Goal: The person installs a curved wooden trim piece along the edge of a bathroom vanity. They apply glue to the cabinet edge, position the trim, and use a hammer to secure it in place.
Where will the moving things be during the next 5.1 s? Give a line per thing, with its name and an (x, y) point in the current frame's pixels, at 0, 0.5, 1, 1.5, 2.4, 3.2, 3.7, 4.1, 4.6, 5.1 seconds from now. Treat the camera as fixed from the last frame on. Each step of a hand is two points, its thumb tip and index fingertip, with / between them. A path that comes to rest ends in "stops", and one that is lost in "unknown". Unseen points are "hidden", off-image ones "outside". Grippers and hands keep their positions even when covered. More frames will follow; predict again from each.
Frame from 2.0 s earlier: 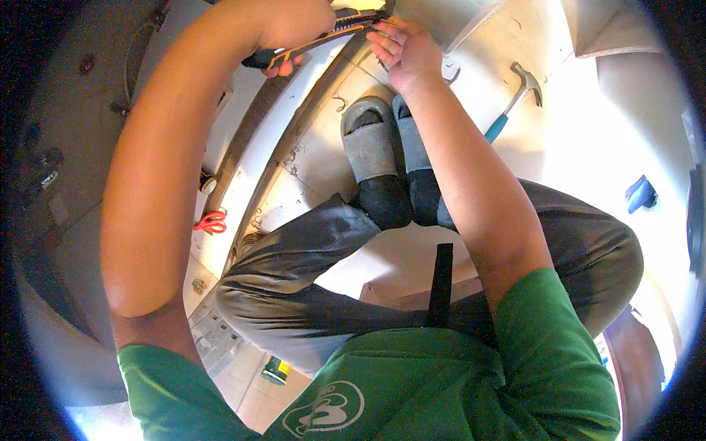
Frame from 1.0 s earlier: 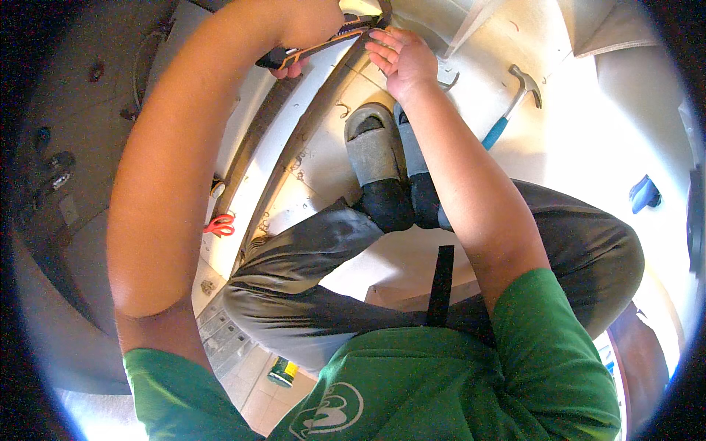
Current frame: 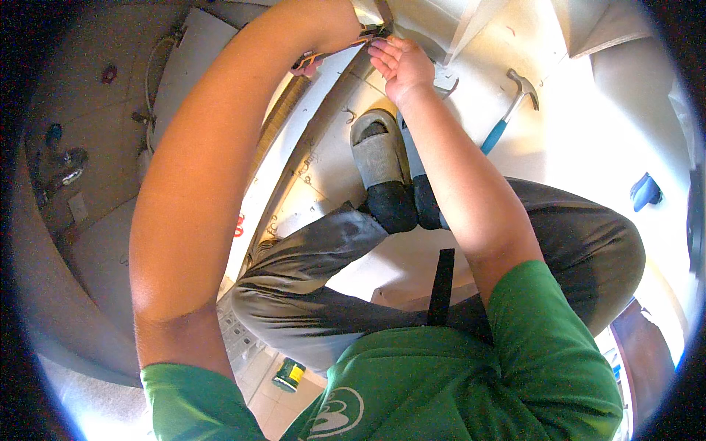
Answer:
black and orange utility knife: (336, 51) (339, 47) (376, 32) (352, 40) (369, 34) (347, 44) (364, 36) (382, 33) (354, 64) (323, 101)
long brown wood trim strip: (298, 154) (300, 151) (304, 150) (304, 150) (301, 148) (300, 146) (301, 146) (315, 133) (325, 114) (336, 95)
left hand: (336, 39)/(322, 48) (327, 47)/(305, 58) (340, 49)/(337, 40) (338, 37)/(323, 54) (341, 51)/(330, 51) (346, 37)/(321, 61) (343, 42)/(337, 55) (356, 52)/(348, 52) (369, 47)/(360, 48) (312, 125)/(290, 131)

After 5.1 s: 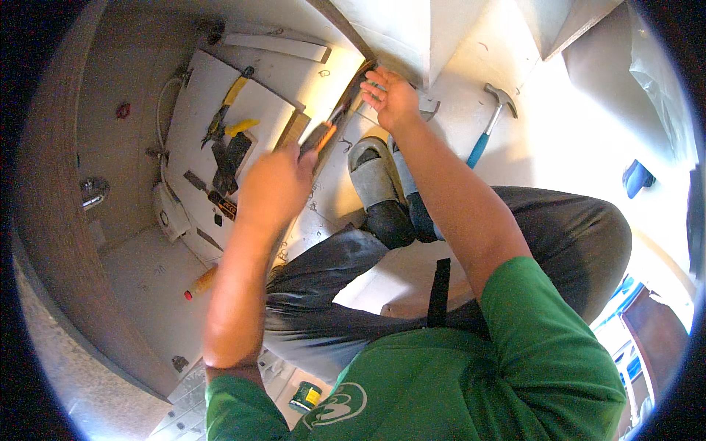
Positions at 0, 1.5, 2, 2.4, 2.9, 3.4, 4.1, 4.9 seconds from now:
black and orange utility knife: (320, 135) (353, 197) (348, 193) (343, 190) (335, 189) (337, 187) (332, 205) (332, 205)
glue bottle with red cap: (203, 282) (203, 282) (203, 282) (203, 282) (203, 282) (203, 282) (208, 273) (478, 155)
long brown wood trim strip: (334, 127) (315, 176) stops
left hand: (311, 155)/(293, 162) (347, 217)/(342, 230) (344, 208)/(344, 218) (341, 205)/(341, 216) (338, 209)/(320, 202) (322, 203)/(320, 197) (211, 266)/(207, 273) (368, 74)/(380, 77)
right hand: (384, 70)/(377, 69) (415, 87)/(412, 86) (410, 97)/(406, 92) (378, 77)/(379, 70) (387, 83)/(382, 83) (427, 165)/(427, 161) (457, 258)/(457, 242) (480, 191)/(482, 155)

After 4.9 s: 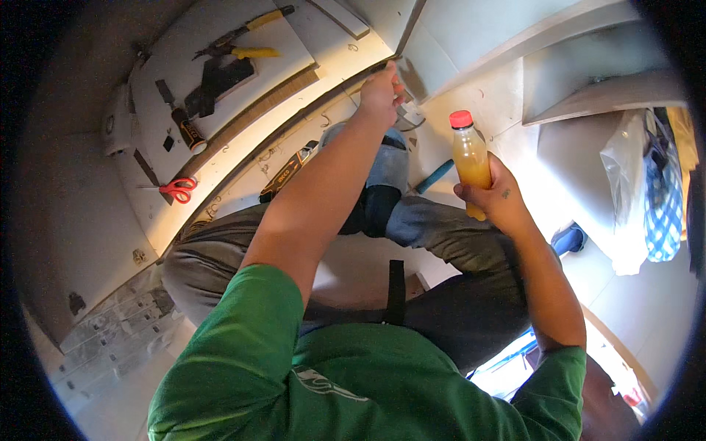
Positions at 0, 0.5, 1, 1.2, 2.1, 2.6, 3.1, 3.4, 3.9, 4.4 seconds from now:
glue bottle with red cap: (471, 161) (464, 142) (464, 134) (462, 134) (415, 91) (427, 112) (440, 112) (428, 100) (428, 111) (465, 138)
left hand: (389, 65)/(395, 72) (397, 59)/(395, 66) (398, 69)/(390, 79) (398, 70)/(391, 80) (392, 81)/(384, 87) stops
right hand: (456, 193)/(464, 167) (456, 168)/(462, 146) (453, 158)/(461, 138) (453, 157)/(461, 136) (414, 114)/(429, 102) (427, 135)/(442, 124) (444, 131)/(450, 128) (431, 120)/(438, 115) (431, 130)/(446, 129) (471, 146)/(481, 142)

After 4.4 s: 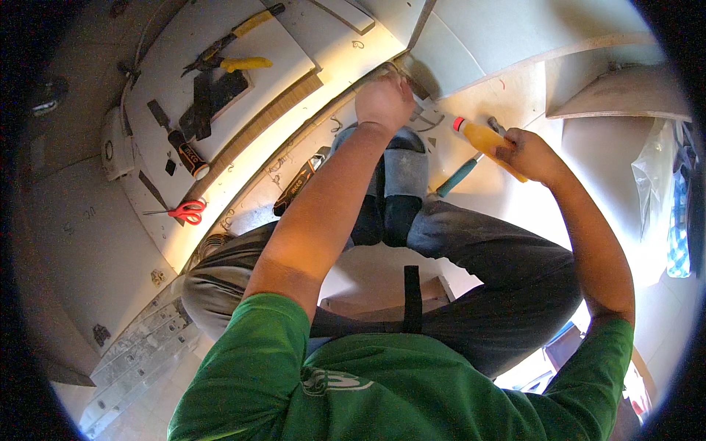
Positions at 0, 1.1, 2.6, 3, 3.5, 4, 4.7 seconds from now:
glue bottle with red cap: (489, 144) (433, 91) (414, 83) (419, 83) (423, 80) stops
right hand: (495, 152)/(505, 145) (435, 110)/(456, 105) (420, 106)/(435, 92) (422, 104)/(435, 99) (427, 102)/(438, 90) stops

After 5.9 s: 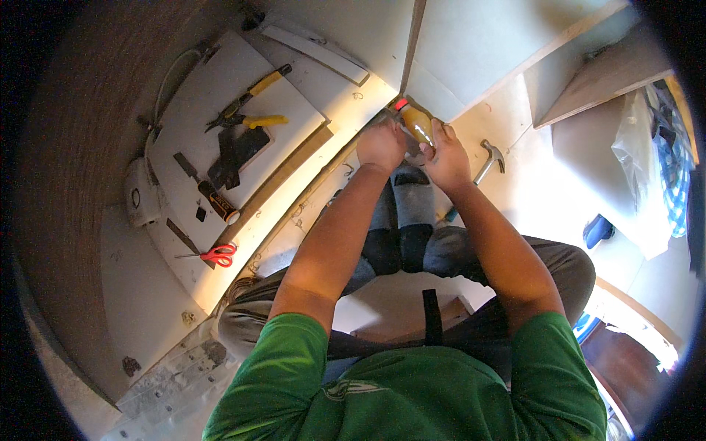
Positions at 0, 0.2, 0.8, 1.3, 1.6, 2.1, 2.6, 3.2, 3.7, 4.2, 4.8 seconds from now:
glue bottle with red cap: (417, 122) (412, 119) (416, 115) (420, 122) (416, 128) (483, 176) (480, 165) (478, 167) (474, 195) (370, 333) (223, 335)
long brown wood trim strip: (307, 193) (306, 192) (308, 187) (306, 187) (304, 191) (306, 182) (306, 183) (298, 186) (289, 201) stops
left hand: (400, 125)/(392, 130) (397, 126)/(391, 132) (398, 126)/(389, 132) (398, 125)/(390, 131) (398, 125)/(389, 130) (405, 100)/(400, 124) (403, 107)/(397, 130) (410, 111)/(411, 137) (403, 271)/(397, 251) (378, 359)/(339, 330) (249, 347)/(216, 332)
right hand: (425, 144)/(434, 118) (422, 143)/(431, 117) (423, 140)/(430, 116) (426, 146)/(435, 120) (430, 153)/(433, 125) (493, 197)/(498, 170) (490, 189)/(495, 161) (488, 189)/(493, 161) (478, 222)/(473, 181) (382, 359)/(375, 305) (409, 304)/(407, 273)

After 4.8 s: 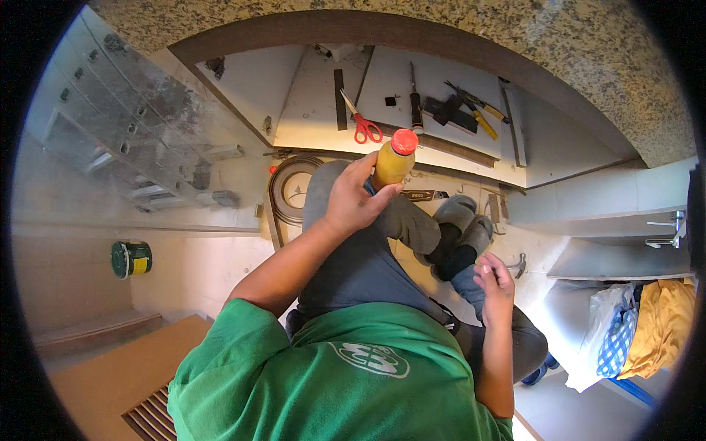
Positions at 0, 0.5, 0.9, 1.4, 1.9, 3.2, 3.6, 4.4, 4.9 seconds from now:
glue bottle with red cap: (394, 161) (471, 248) (452, 219) (297, 98) (283, 93) hidden hidden hidden hidden
left hand: (400, 189)/(385, 154) (454, 274)/(458, 239) (445, 245)/(445, 217) (313, 107)/(302, 104) (301, 105)/(291, 100) (446, 170)/(439, 158) (454, 196)/(450, 181) (520, 258)/(519, 240) (554, 286)/(555, 268)
right hand: (487, 266)/(487, 254) (458, 260)/(473, 233) (471, 276)/(490, 250) (496, 303)/(507, 290) (500, 312)/(508, 302) (535, 334)/(549, 334) (538, 331)/(548, 328) outside (409, 435)/(396, 440)

